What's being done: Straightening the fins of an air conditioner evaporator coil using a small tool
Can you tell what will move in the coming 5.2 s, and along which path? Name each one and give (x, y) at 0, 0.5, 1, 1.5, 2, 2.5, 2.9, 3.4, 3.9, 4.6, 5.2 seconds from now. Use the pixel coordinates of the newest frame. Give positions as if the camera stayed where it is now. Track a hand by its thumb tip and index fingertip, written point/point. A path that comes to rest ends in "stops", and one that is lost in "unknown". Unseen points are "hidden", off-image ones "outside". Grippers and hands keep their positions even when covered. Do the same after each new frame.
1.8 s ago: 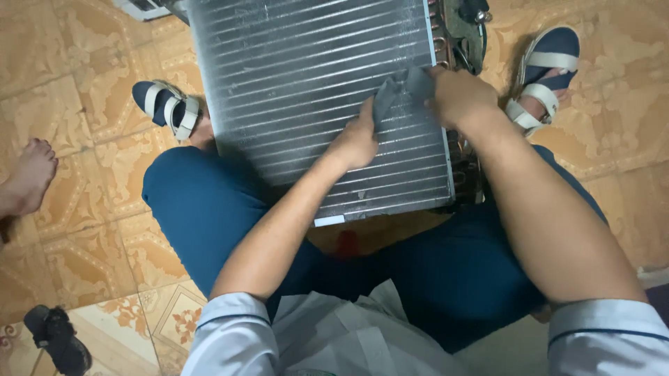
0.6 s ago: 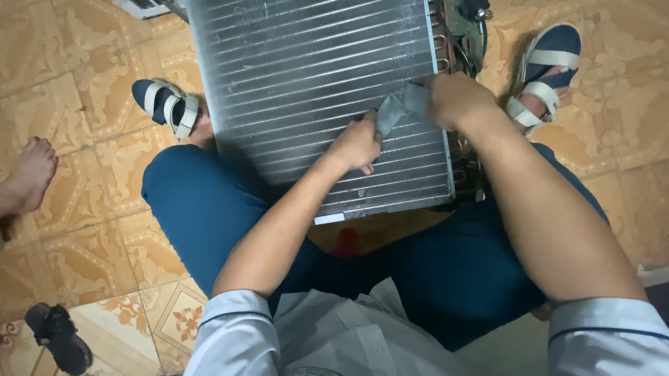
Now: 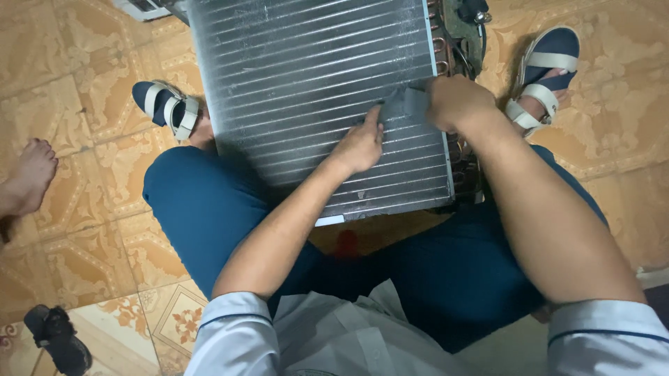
right hand: (445, 106)/(444, 111) (440, 105)/(441, 109) (437, 105)/(439, 108) (433, 107)/(439, 110) stops

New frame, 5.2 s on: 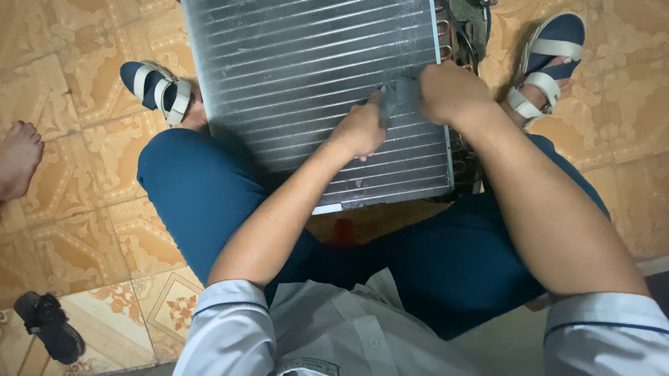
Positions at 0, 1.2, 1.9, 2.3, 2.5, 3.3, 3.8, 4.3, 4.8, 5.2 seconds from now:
left hand: (374, 127)/(373, 94) (376, 126)/(378, 93) (365, 120)/(366, 89) (369, 124)/(370, 97) (369, 124)/(368, 96) (375, 128)/(371, 122) (379, 127)/(376, 115) (376, 127)/(373, 109) stops
right hand: (436, 100)/(439, 99) (437, 104)/(437, 102) (438, 98)/(436, 91) (432, 103)/(438, 100) (434, 105)/(439, 103) (426, 104)/(434, 108) (424, 109)/(430, 112) (427, 104)/(435, 107) stops

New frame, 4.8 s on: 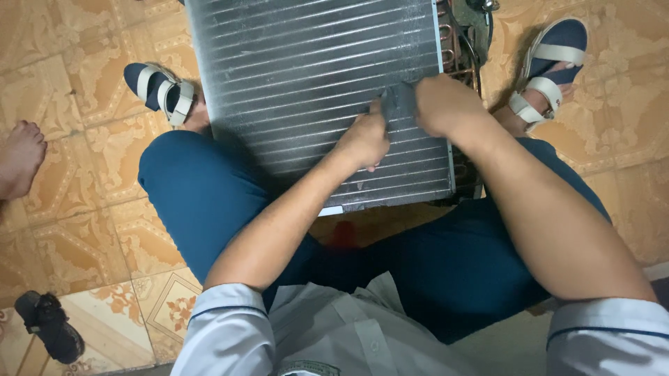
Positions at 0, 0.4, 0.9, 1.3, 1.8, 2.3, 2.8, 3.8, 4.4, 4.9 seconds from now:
small grey flat fin tool: (390, 103) (389, 106) (388, 101) (373, 108) (366, 109) (374, 107) (381, 105) stops
left hand: (380, 136)/(378, 107) (385, 124)/(379, 111) (380, 112)/(374, 113) (363, 126)/(354, 120) (345, 123)/(342, 110) (357, 126)/(353, 111) (367, 128)/(362, 112) (372, 135)/(365, 114) (377, 137)/(371, 119) (377, 137)/(373, 119)
right hand: (429, 112)/(432, 112) (433, 111)/(434, 112) (427, 118)/(435, 112) (427, 114)/(433, 96) (432, 123)/(431, 93) (426, 113)/(437, 117) (425, 111)/(436, 110) (425, 110)/(434, 115) (418, 111)/(431, 120) (417, 108)/(429, 118)

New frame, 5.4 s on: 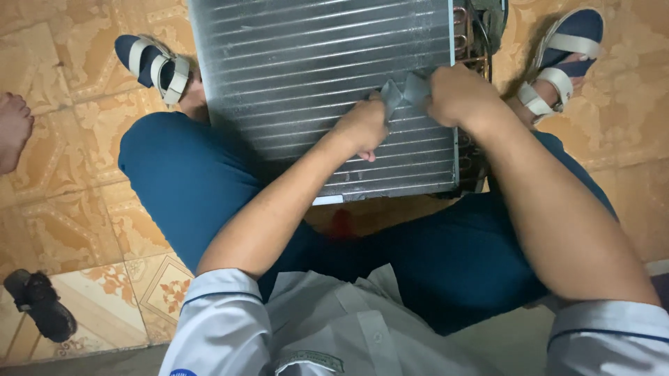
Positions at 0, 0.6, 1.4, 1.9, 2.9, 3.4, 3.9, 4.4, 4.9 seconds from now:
right hand: (437, 105)/(447, 105) (438, 107)/(443, 115) (442, 109)/(446, 116) (441, 112)/(447, 120) (439, 104)/(447, 106) (439, 106)/(447, 105) (438, 104)/(446, 115) (442, 107)/(446, 104) (436, 108)/(441, 103)

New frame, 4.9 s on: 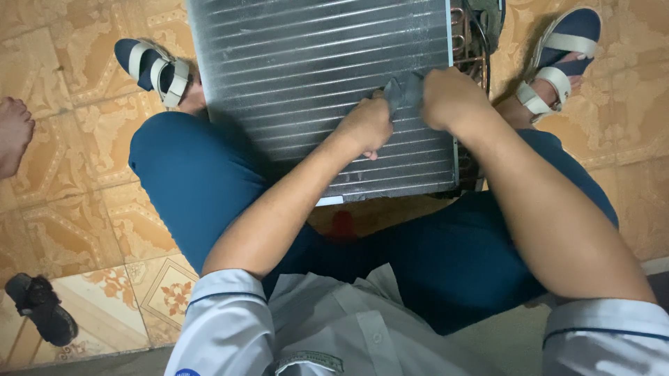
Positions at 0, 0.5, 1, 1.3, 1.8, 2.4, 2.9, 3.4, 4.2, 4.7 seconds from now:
left hand: (382, 122)/(381, 103) (381, 124)/(379, 109) (377, 122)/(377, 106) (377, 124)/(378, 102) (377, 123)/(378, 105) (381, 125)/(383, 111) (380, 129)/(380, 107) (380, 129)/(379, 112) (376, 127)/(384, 119) (386, 132)/(379, 122)
right hand: (435, 109)/(440, 103) (435, 111)/(439, 107) (434, 106)/(443, 105) (432, 106)/(441, 108) (439, 105)/(444, 101) (442, 106)/(446, 104) (442, 108)/(446, 113) (445, 114)/(448, 126) (443, 112)/(449, 123) (439, 112)/(441, 122)

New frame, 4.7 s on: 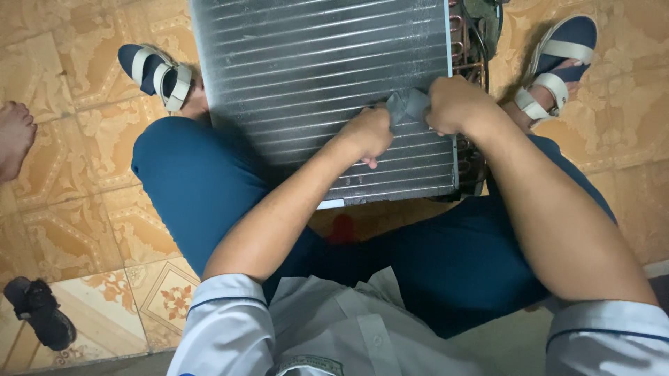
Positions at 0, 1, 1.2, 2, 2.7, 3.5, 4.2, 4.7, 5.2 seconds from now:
small grey flat fin tool: (396, 107) (397, 104) (397, 104) (395, 109) (386, 95) (387, 93) (392, 95) (393, 93) (390, 90)
left hand: (386, 135)/(379, 126) (388, 134)/(381, 120) (389, 135)/(381, 120) (365, 127)/(391, 98) (379, 103)/(377, 93) (391, 107)/(378, 84) (392, 106)/(379, 87) (386, 108)/(381, 92) (397, 105)/(385, 83)
right hand: (438, 116)/(441, 126) (434, 112)/(441, 120) (436, 113)/(441, 122) (443, 114)/(448, 118) (440, 113)/(447, 113) (439, 114)/(446, 113) (437, 115)/(446, 114) (434, 112)/(444, 115) (429, 117)/(436, 118)

